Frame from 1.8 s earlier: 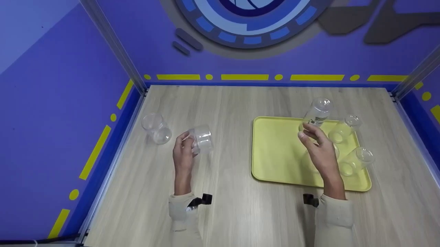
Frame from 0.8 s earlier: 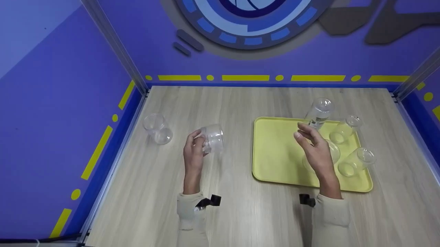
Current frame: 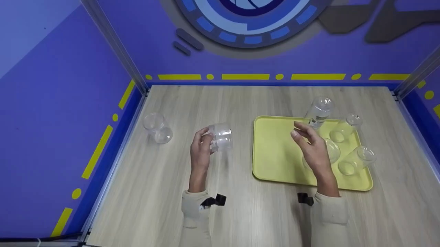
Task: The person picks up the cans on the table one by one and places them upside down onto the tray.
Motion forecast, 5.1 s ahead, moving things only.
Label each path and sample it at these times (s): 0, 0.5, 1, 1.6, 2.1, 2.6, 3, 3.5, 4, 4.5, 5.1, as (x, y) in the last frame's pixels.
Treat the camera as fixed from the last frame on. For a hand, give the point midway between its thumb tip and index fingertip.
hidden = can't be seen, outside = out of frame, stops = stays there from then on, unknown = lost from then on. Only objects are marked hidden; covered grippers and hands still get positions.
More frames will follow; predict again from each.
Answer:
short clear plastic jar: (220, 137) (223, 137) (226, 138) (232, 139) (236, 139) (241, 140) (244, 140) (247, 141) stops
left hand: (212, 134) (215, 133) (218, 134) (223, 134) (228, 134) (234, 133) (237, 134) (239, 134) stops
right hand: (295, 131) (294, 131) (292, 131) (287, 131) (283, 132) (277, 133) (275, 134) (272, 135) (269, 136) (266, 136) (264, 136)

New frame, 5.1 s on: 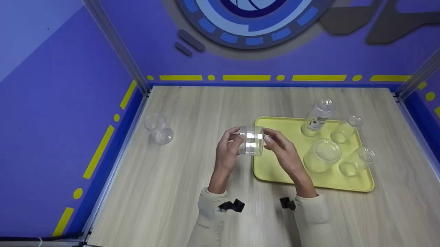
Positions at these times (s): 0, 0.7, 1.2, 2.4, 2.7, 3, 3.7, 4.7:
short clear plastic jar: (252, 141) (252, 141) (253, 142) (262, 137) (265, 136) (269, 135) (277, 136) (282, 139)
left hand: (243, 134) (244, 134) (245, 135) (237, 132) (229, 130) (226, 128) (216, 125) (204, 124)
right hand: (265, 136) (266, 136) (265, 135) (273, 132) (278, 131) (280, 129) (285, 130) (284, 135)

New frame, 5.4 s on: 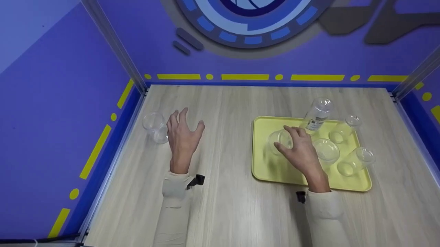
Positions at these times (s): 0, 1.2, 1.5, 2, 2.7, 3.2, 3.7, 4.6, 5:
short clear plastic jar: (282, 143) (280, 151) (281, 153) stops
left hand: (196, 118) (179, 112) (176, 112) (173, 112) (169, 115) (167, 115) (164, 116) stops
right hand: (283, 138) (280, 145) (281, 147) (280, 147) (278, 151) (278, 152) (277, 152) (277, 143) (276, 143)

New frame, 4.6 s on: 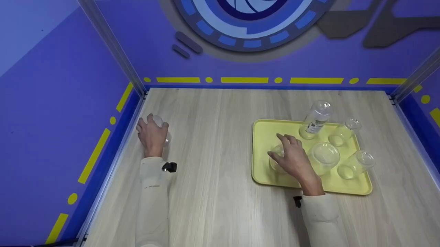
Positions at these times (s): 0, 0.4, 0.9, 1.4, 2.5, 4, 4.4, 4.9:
tall clear plastic jar: (157, 130) (158, 130) (159, 131) (164, 131) (170, 128) (182, 132) (186, 130) (194, 130)
left hand: (161, 121) (161, 121) (160, 121) (162, 122) (161, 122) (166, 131) (170, 128) (177, 127)
right hand: (276, 146) (276, 146) (276, 145) (278, 144) (283, 139) (284, 132) (284, 129) (285, 129)

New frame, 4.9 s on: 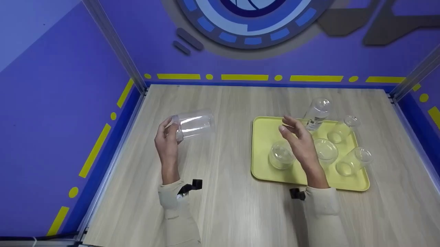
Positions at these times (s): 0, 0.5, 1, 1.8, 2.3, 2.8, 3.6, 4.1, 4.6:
tall clear plastic jar: (194, 126) (202, 127) (212, 129) (221, 131) (227, 132) (232, 133) (242, 135) (244, 136) (246, 136)
left hand: (177, 123) (185, 125) (194, 125) (202, 126) (208, 127) (214, 127) (224, 128) (226, 128) (228, 128)
right hand: (284, 125) (279, 126) (277, 128) (274, 130) (270, 131) (268, 132) stops

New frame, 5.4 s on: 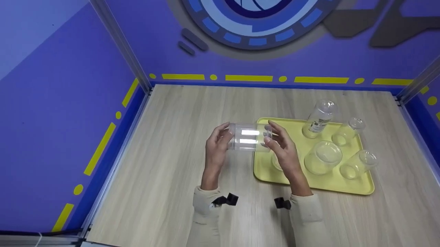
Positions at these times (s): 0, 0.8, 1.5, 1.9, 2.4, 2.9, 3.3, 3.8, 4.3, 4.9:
tall clear plastic jar: (251, 137) (257, 134) (263, 130) (266, 129) (268, 130) (268, 129) (271, 126) (273, 125) (276, 123) (280, 119)
left hand: (233, 130) (227, 129) (222, 130) (227, 133) (234, 139) (242, 143) (249, 147) (256, 153) (259, 157) (257, 157)
right hand: (270, 133) (276, 129) (283, 126) (286, 125) (286, 124) (285, 122) (285, 119) (284, 118) (283, 116) (285, 113)

